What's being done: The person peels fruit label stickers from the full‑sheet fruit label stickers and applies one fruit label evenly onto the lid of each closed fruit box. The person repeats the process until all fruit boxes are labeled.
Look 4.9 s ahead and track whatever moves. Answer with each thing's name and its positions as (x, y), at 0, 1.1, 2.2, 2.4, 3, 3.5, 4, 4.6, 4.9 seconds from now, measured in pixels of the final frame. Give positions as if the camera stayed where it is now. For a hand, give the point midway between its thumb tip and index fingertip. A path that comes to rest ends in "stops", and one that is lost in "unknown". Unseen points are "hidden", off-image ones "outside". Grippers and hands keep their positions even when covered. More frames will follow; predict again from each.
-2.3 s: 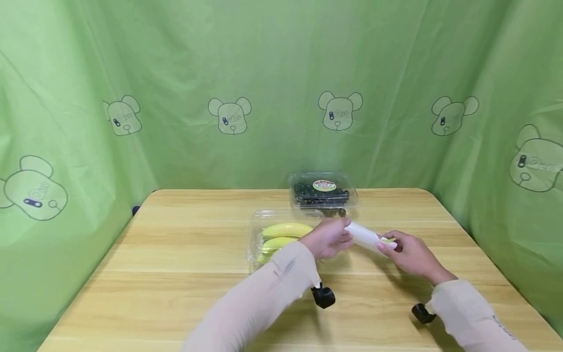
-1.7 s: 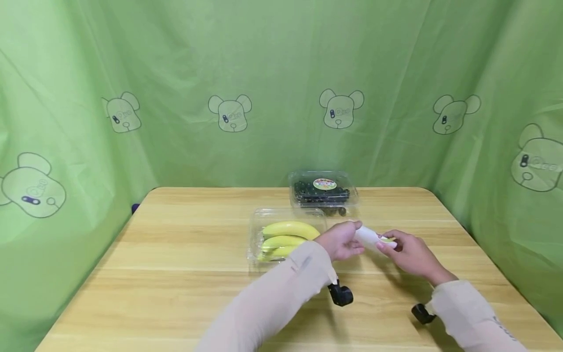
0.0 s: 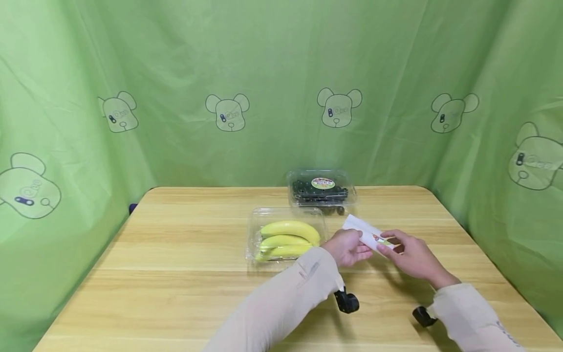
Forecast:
right hand: (390, 241) (391, 243) (392, 246) (392, 245) (395, 245) (397, 242) (401, 240) (408, 235) (411, 234)

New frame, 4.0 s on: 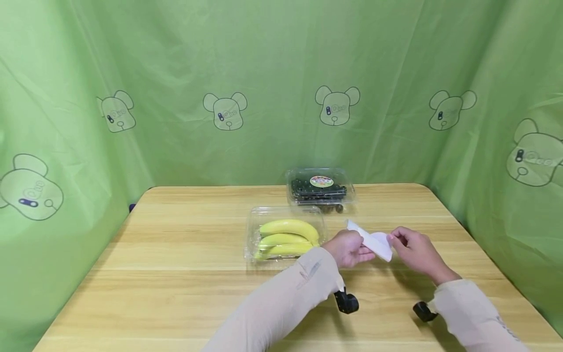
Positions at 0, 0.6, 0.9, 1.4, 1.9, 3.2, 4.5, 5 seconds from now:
oval fruit label sticker: (381, 239) (385, 236) (389, 234) (391, 232) (394, 231) (401, 227) stops
right hand: (400, 238) (406, 233) (409, 232) (412, 230) (416, 229) (428, 224) stops

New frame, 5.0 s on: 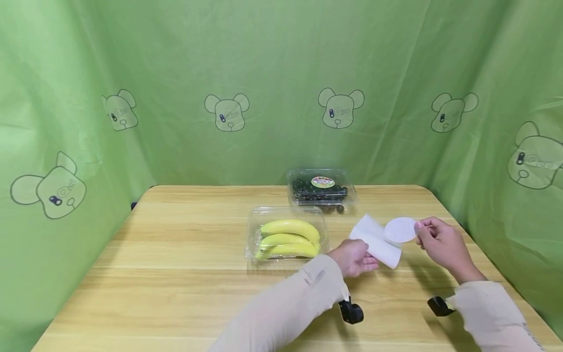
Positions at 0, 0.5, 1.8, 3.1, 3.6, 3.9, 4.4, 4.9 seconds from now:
oval fruit label sticker: (400, 230) (400, 231) (397, 233) (393, 228) (392, 226) (390, 226) (388, 224) (390, 228)
left hand: (384, 246) (386, 249) (378, 252) (384, 220) (391, 215) stops
right hand: (427, 226) (427, 227) (423, 228) (419, 228) (416, 228) (415, 228) (414, 230) (419, 224)

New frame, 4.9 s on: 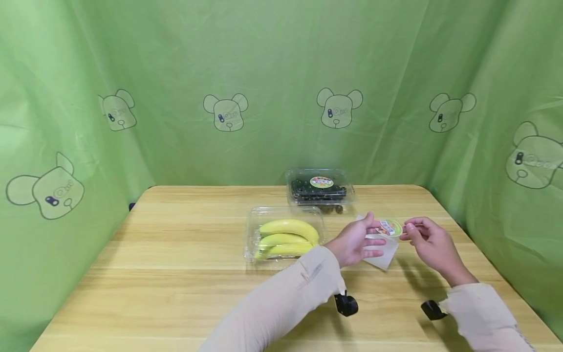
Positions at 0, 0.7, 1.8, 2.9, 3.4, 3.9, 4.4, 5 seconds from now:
oval fruit label sticker: (389, 228) (387, 237) (385, 236) (386, 235) (388, 233) (384, 232) (377, 231) (366, 229)
left hand: (391, 218) (392, 220) (390, 218) (387, 219) (388, 219) (388, 223) (382, 226) (369, 224)
right hand: (418, 224) (410, 229) (408, 229) (408, 232) (409, 231) (406, 229) (398, 229) (387, 227)

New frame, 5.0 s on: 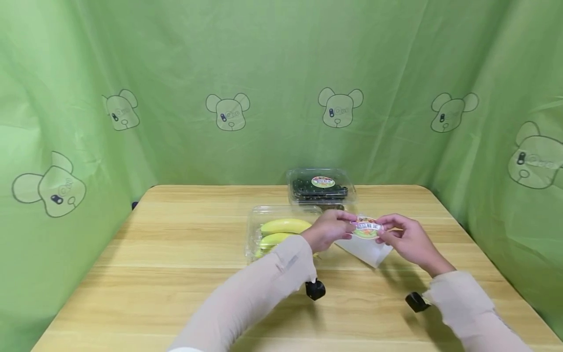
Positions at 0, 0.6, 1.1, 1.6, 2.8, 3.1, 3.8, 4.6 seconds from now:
oval fruit label sticker: (367, 229) (355, 225) (346, 224) (337, 222) (316, 218) (310, 218) (301, 218) (295, 220)
left hand: (370, 224) (359, 222) (351, 220) (342, 219) (322, 217) (318, 216) (307, 217) (299, 218)
right hand: (388, 227) (376, 225) (368, 223) (358, 222) (337, 221) (333, 220) (324, 219) (317, 220)

